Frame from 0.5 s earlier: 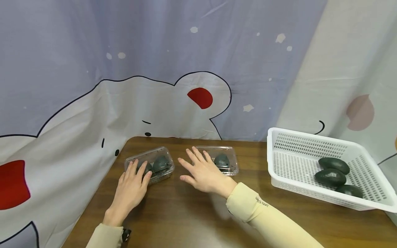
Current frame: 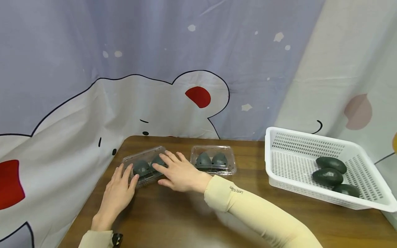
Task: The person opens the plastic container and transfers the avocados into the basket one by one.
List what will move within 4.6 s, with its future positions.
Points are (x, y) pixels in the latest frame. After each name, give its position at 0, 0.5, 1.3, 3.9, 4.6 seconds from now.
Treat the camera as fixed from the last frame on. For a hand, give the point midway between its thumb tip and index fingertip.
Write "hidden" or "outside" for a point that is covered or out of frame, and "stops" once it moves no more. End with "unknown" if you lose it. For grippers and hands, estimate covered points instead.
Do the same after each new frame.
left hand: (136, 169) (128, 172) (127, 180) (130, 179) (129, 182)
right hand: (157, 173) (142, 177) (131, 182) (126, 180) (152, 179)

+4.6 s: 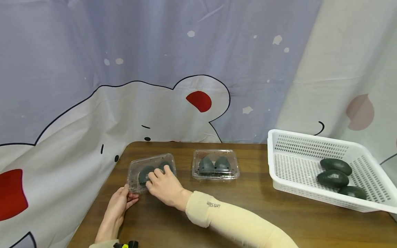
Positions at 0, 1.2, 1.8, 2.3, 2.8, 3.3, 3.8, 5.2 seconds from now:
left hand: (131, 188) (132, 179) (130, 181) (130, 181) (131, 182) (132, 169) stops
right hand: (154, 184) (168, 176) (166, 170) (162, 174) (162, 159) (159, 154) (158, 146) (160, 131)

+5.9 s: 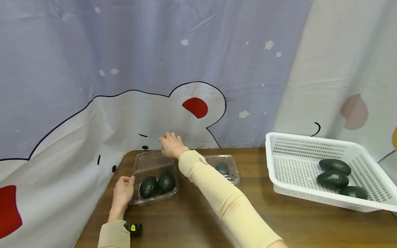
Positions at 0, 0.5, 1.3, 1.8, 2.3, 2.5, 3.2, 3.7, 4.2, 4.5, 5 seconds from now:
dark green avocado: (148, 187) (148, 187) (148, 187) (148, 187) (145, 188) (144, 188) (144, 184) (147, 178) (163, 170) (186, 164) (232, 153)
right hand: (161, 143) (158, 148) (143, 169) (144, 179) (140, 186) (138, 187) (137, 185) (141, 180) (160, 173) (182, 167) (226, 156)

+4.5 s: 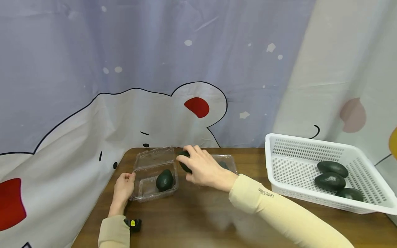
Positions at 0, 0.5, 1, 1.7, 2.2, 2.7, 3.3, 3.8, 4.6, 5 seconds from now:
dark green avocado: (187, 162) (232, 153) (274, 151) (285, 147) (282, 159) (280, 173) (283, 175) stops
right hand: (183, 165) (226, 155) (267, 152) (278, 148) (276, 161) (274, 173) (271, 163) (256, 154) (196, 169) (178, 179)

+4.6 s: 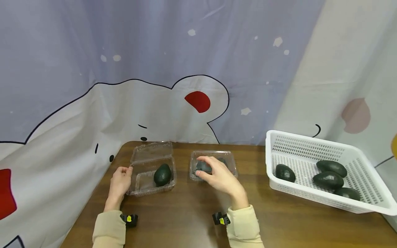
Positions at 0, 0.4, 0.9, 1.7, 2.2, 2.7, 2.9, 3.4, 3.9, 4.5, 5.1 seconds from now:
dark green avocado: (163, 175) (163, 175) (163, 175) (162, 176) (160, 178) (157, 177) (156, 178) (155, 176) (157, 171) (168, 163) (211, 141)
right hand: (196, 165) (177, 175) (170, 176) (164, 164) (156, 169) (152, 175) (151, 176) (151, 174) (153, 169) (164, 161) (205, 141)

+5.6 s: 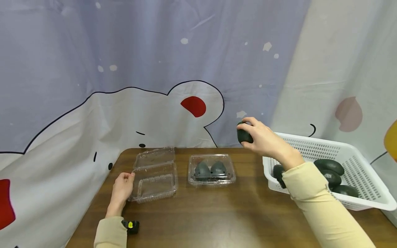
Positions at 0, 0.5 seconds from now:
dark green avocado: (245, 134) (279, 140)
right hand: (238, 136) (270, 140)

